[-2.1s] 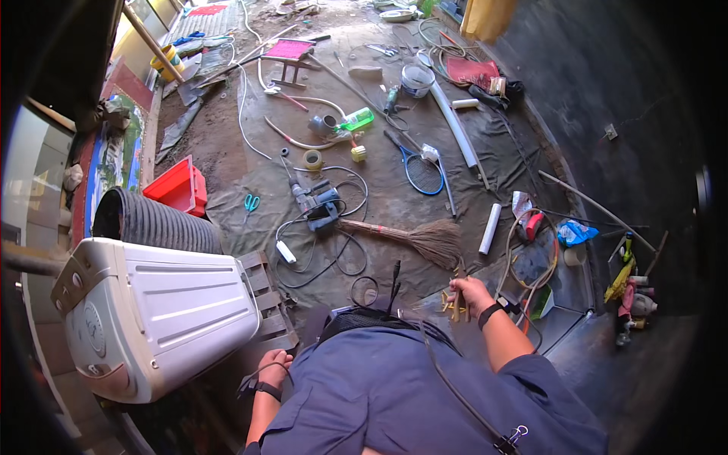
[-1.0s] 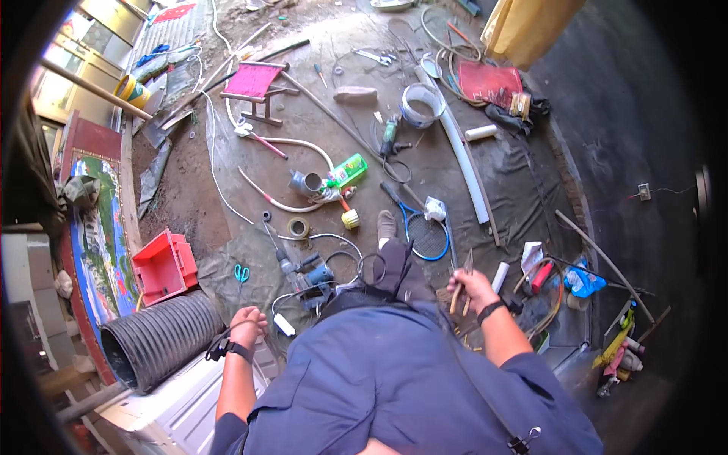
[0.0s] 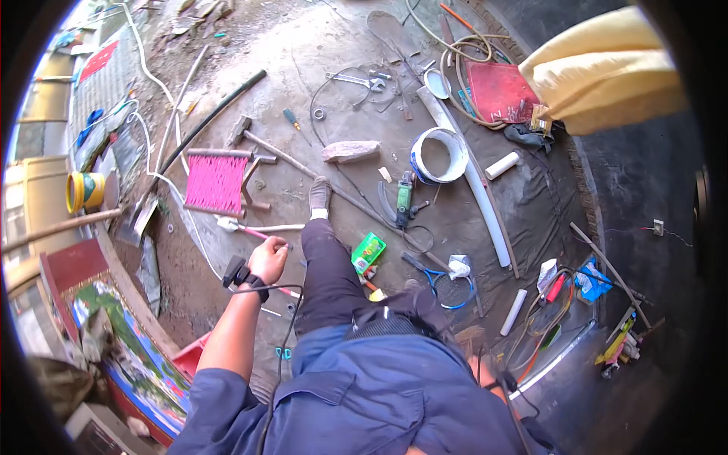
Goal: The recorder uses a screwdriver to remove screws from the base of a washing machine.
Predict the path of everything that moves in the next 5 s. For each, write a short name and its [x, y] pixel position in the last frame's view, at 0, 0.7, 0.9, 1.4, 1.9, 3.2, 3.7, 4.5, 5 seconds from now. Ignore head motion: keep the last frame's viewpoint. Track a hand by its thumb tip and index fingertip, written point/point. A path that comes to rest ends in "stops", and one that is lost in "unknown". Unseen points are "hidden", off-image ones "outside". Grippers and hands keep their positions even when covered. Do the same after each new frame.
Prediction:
green and yellow screwdriver: [296, 124] [296, 124] [296, 124] [291, 130] [344, 168] hidden hidden hidden outside
pliers with tan handles: hidden hidden hidden hidden [385, 418] [392, 453] [427, 446] [416, 448] outside
left hand: [283, 250]/[282, 245] [304, 159]/[302, 150] [303, 151]/[301, 145] [294, 152]/[293, 151] [317, 184]/[320, 179] [517, 391]/[515, 386] [546, 382]/[546, 383] [478, 454]/[477, 453] outside
right hand: [464, 360]/[463, 364] [420, 395]/[420, 402] [416, 404]/[416, 410] [398, 426]/[398, 431] [362, 425]/[361, 426] [399, 448]/[395, 447] [436, 443]/[432, 441] [423, 449]/[419, 444] outside

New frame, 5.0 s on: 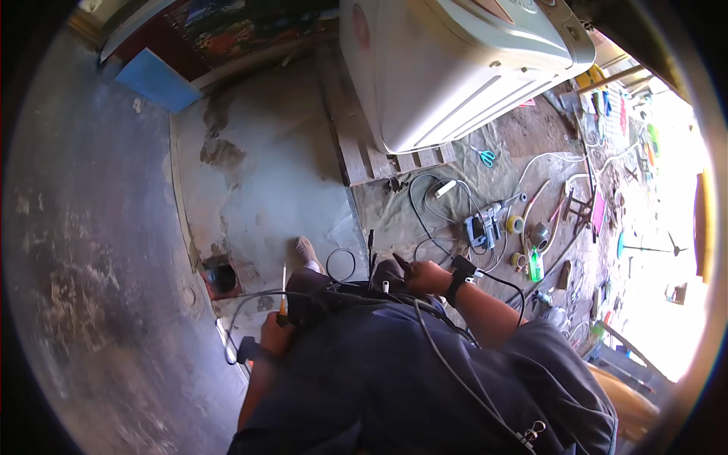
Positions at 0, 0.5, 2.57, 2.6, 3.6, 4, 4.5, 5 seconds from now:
green and yellow screwdriver: [283, 307] [245, 246] [348, 24] [349, 25] [344, 35] [333, 88] [327, 114] [322, 138]
pliers with tan handles: [406, 268] [367, 233] hidden hidden [430, 164] [419, 155] [357, 161] [348, 151]
white washing machine: [449, 68] [449, 68] [393, 99] [392, 99] [378, 99] [368, 108] stops
left hand: [291, 325]/[281, 315] [244, 263]/[245, 258] [353, 39]/[357, 30] [351, 40]/[357, 31] [352, 42]/[354, 39] [336, 99]/[335, 101] [326, 124]/[329, 122] [309, 141]/[317, 136]
right hand: [408, 283]/[413, 277] [359, 254]/[359, 252] [443, 147]/[452, 146] [442, 144]/[451, 144] [451, 150]/[454, 150] [432, 142]/[435, 139] [361, 156]/[360, 156] [350, 146]/[348, 146]

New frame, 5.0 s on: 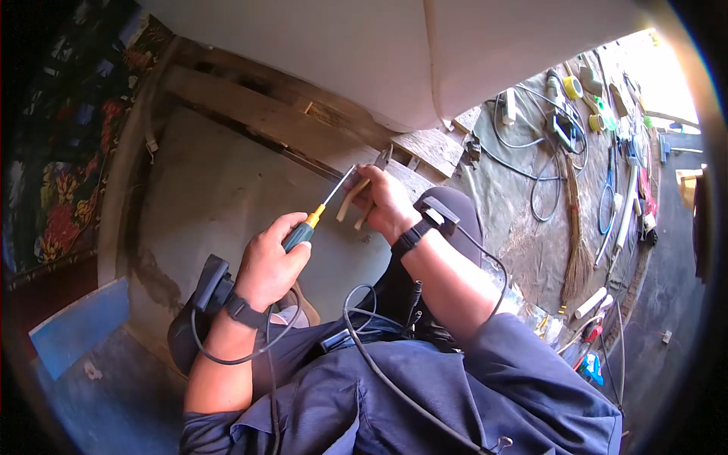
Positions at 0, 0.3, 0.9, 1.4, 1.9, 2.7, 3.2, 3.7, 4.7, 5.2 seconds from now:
green and yellow screwdriver: [315, 215] [316, 221] [317, 218] [317, 215] [320, 211] [339, 177] [341, 176] [344, 171] [358, 155] [364, 156]
pliers with tan handles: [371, 182] [368, 180] [360, 185] [360, 184] [362, 183] [373, 154] stops
left hand: [302, 246]/[302, 220] [305, 252]/[308, 228] [304, 247]/[308, 224] [307, 244]/[308, 221] [307, 235]/[312, 217] [330, 202]/[331, 184] [332, 201]/[331, 183] [334, 194]/[335, 176] [348, 178]/[349, 158] [350, 184]/[355, 158]
right hand: [365, 169]/[361, 172] [366, 162]/[363, 164] [365, 159]/[359, 161] [365, 156]/[360, 157] [366, 153]/[360, 155] [379, 132]/[369, 128] [381, 130]/[371, 127] [383, 128]/[374, 125] [387, 125]/[378, 122] [385, 125]/[374, 119]

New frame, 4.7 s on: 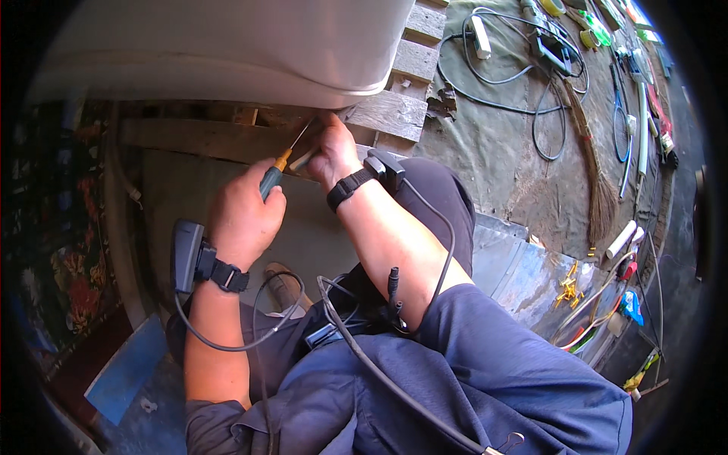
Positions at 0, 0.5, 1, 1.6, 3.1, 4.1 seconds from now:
pliers with tan handles: [322, 139] [323, 136] [322, 135] [325, 135] [334, 127] [325, 129]
left hand: [278, 188]/[276, 164] [285, 192]/[283, 162] [263, 182]/[279, 183] [271, 178]/[285, 175] [280, 191]/[289, 185] [289, 196]/[274, 170]

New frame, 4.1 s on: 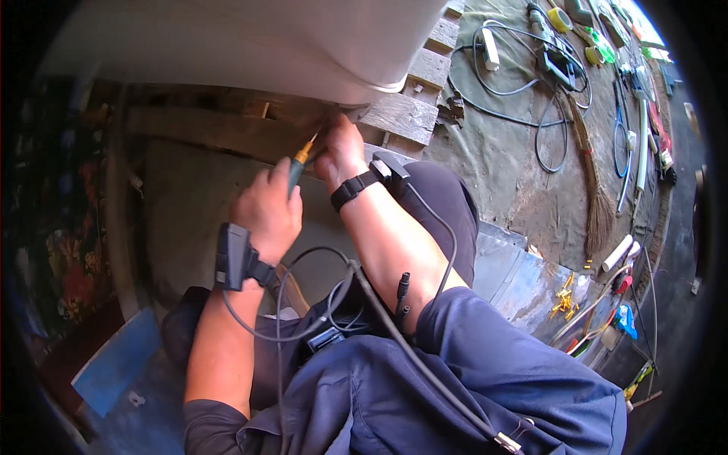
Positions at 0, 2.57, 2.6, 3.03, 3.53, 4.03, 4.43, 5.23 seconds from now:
pliers with tan handles: [339, 126] [343, 128] [343, 127] [340, 127] [347, 124] [351, 124] [351, 124] [334, 145]
left hand: [302, 187]/[289, 160] [297, 188]/[301, 184] [299, 189]/[298, 183] [298, 189]/[285, 169] [305, 188]/[287, 161] [296, 187]/[301, 185] [288, 181]/[294, 181] [297, 186]/[291, 176]

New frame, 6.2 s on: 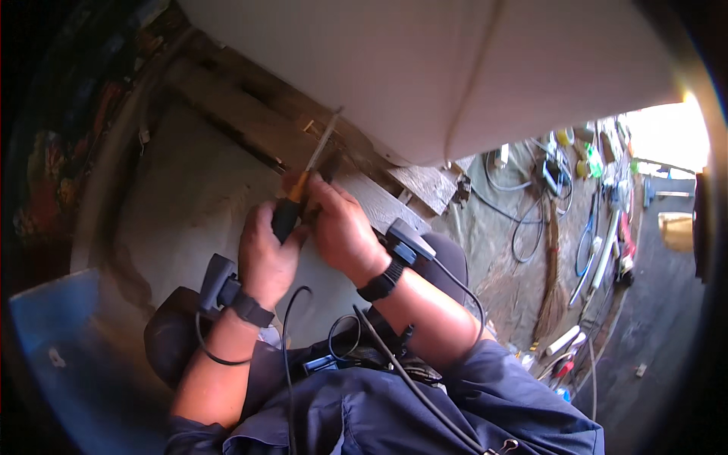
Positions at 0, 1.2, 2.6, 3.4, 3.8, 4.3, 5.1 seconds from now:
green and yellow screwdriver: [298, 188] [66, 404] hidden hidden hidden hidden hidden
pliers with tan handles: [320, 182] [63, 391] hidden hidden hidden hidden [49, 374]
left hand: [303, 229]/[284, 209] [83, 430]/[92, 429] unknown

